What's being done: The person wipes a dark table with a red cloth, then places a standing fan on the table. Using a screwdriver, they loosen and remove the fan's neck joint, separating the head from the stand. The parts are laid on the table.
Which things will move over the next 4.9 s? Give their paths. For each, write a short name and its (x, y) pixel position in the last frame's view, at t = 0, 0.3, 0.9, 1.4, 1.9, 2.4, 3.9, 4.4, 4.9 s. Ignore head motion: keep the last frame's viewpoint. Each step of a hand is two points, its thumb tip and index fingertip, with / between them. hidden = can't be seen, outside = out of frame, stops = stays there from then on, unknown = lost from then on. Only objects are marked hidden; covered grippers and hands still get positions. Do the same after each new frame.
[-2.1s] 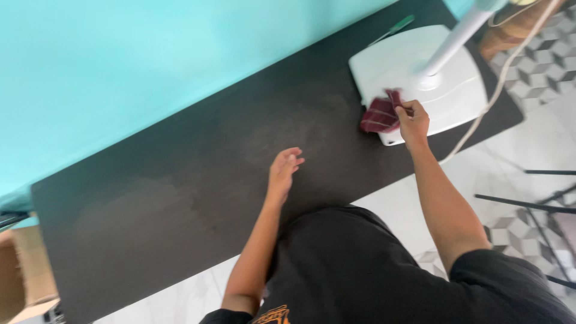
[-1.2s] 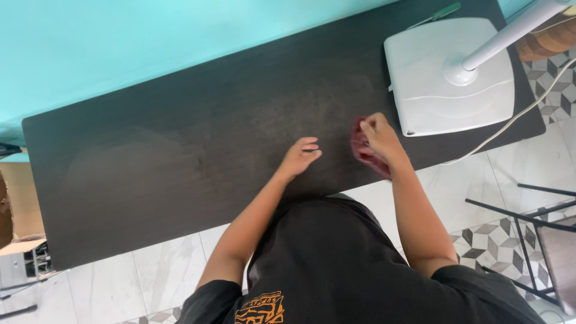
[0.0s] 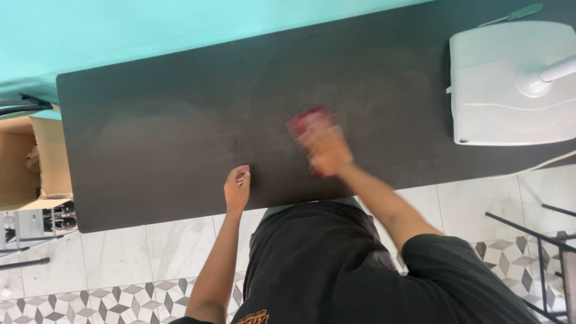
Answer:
red checked cloth: (313, 133) (386, 123) (411, 104) (241, 121) (335, 41) (303, 64) (258, 163) (293, 170) (148, 204)
left hand: (246, 172)/(246, 167) (257, 185)/(246, 169) (259, 204)/(221, 172) (258, 201)/(219, 170) (260, 202)/(221, 172) (260, 204)/(222, 173) (273, 172)/(263, 151) (299, 192)/(295, 167) (181, 196)/(154, 188)
right hand: (315, 157)/(306, 139) (354, 137)/(365, 119) (387, 91)/(408, 75) (252, 139)/(233, 119) (279, 76)/(277, 54) (293, 84)/(290, 60) (317, 176)/(316, 153) (318, 190)/(321, 170) (326, 182)/(326, 160)

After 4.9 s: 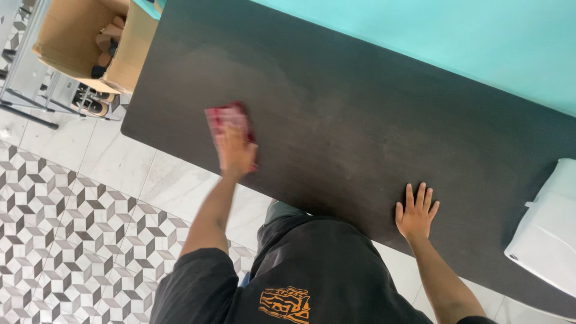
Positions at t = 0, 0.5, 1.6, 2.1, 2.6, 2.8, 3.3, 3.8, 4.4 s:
red checked cloth: (230, 132) (353, 120) (290, 68) (195, 65) (174, 141) (212, 125) (372, 81) (482, 193) (464, 134)
left hand: (261, 142)/(244, 121) (355, 143)/(360, 121) (303, 88)/(303, 59) (203, 66)/(181, 43) (198, 146)/(176, 131) (232, 133)/(215, 113) (387, 105)/(387, 73) (461, 196)/(480, 186) (360, 166)/(365, 152)
right hand: (397, 202)/(409, 183) (403, 199)/(421, 185) (414, 205)/(435, 196) (407, 213)/(425, 203) (418, 183)/(435, 180) (410, 183)/(421, 173) (449, 229)/(451, 217) (458, 205)/(482, 189) (441, 153)/(454, 127)

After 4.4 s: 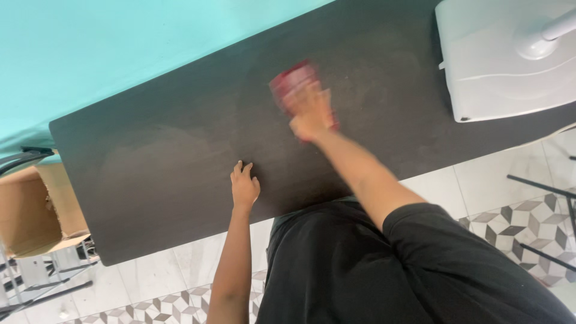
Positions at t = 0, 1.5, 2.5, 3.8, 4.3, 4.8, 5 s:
red checked cloth: (301, 97) (494, 191) (369, 151) (363, 161) stops
white and mint standing fan: (536, 43) (536, 43) (536, 43) (536, 43) (493, 67) (211, 225) (176, 181)
left hand: (254, 180)/(250, 166) (290, 159)/(294, 149) (289, 173)/(286, 157) (299, 166)/(291, 150) (164, 226)/(183, 99) outside outside
right hand: (299, 124)/(291, 96) (477, 181)/(501, 176) (360, 160)/(368, 138) unknown

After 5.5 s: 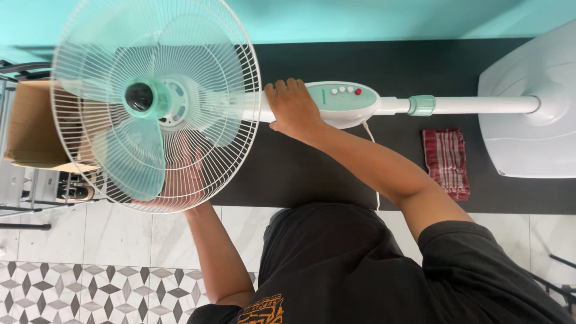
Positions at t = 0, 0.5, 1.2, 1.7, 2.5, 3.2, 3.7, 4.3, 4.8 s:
white and mint standing fan: (333, 102) (318, 111) (327, 110) (326, 107) (329, 112) (325, 105) (341, 107) stops
white power cord with plug: (371, 137) (371, 137) (371, 137) (371, 137) (371, 137) (371, 137) (371, 137) (413, 199) (442, 210)
left hand: (136, 201)/(143, 141) (156, 186)/(172, 139) (255, 130)/(272, 124) (272, 115)/(284, 114) (261, 114)/(270, 111) (258, 103)/(267, 99) (318, 140)/(334, 146) (382, 177)/(384, 185) (330, 143)/(332, 150)
right hand: (276, 124)/(271, 92) (271, 130)/(268, 102) (277, 118)/(274, 90) (385, 194)/(395, 195) (487, 92)/(479, 101) (484, 94)/(476, 99) (445, 166)/(430, 172) (449, 207)/(442, 216) outside

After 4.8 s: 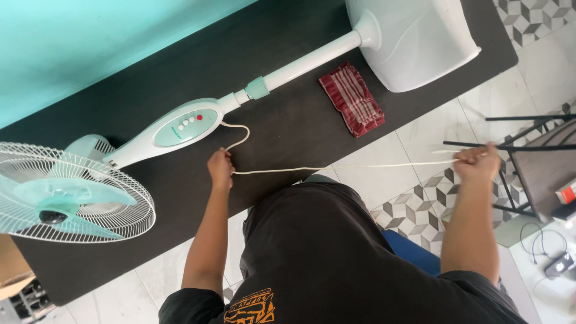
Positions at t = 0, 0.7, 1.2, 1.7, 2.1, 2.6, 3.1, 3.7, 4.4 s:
white power cord with plug: (315, 168) (267, 174) (243, 161) (247, 134) (267, 136) (257, 148) stops
left hand: (222, 149)/(227, 155) (188, 163)/(184, 160) (171, 177)/(168, 173) (204, 163)/(193, 157) (274, 168)/(275, 149) (378, 126)/(380, 94) outside (472, 7)/outside outside
right hand: (490, 142)/(483, 154) (313, 122)/(311, 118) (225, 190)/(221, 185) (244, 153)/(238, 148) (275, 146)/(271, 134) (387, 103)/(401, 80) outside outside outside

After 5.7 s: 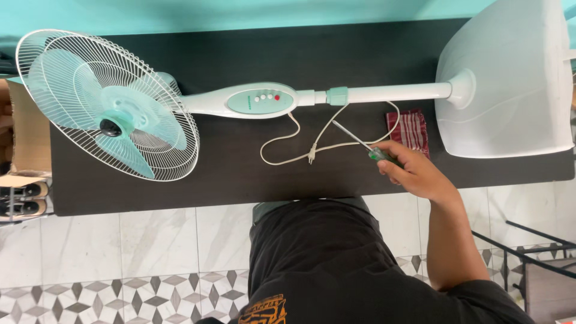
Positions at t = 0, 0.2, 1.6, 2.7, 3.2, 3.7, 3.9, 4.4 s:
green-handled screwdriver: (364, 145) (364, 140) (361, 127) (333, 126) (344, 117) (347, 132) (334, 131) (330, 126)
left hand: (260, 257)/(257, 252) (263, 265)/(259, 259) (270, 269)/(266, 261) (266, 268)/(262, 260) (261, 267)/(257, 258) (242, 238)/(240, 231) (258, 184)/(252, 179) (258, 116)/(253, 76)
right hand: (379, 162)/(370, 147) (379, 156)/(370, 144) (374, 144)/(364, 134) (347, 143)/(339, 135) (355, 133)/(348, 123) (353, 146)/(349, 135) (340, 144)/(337, 132) (334, 140)/(333, 126)

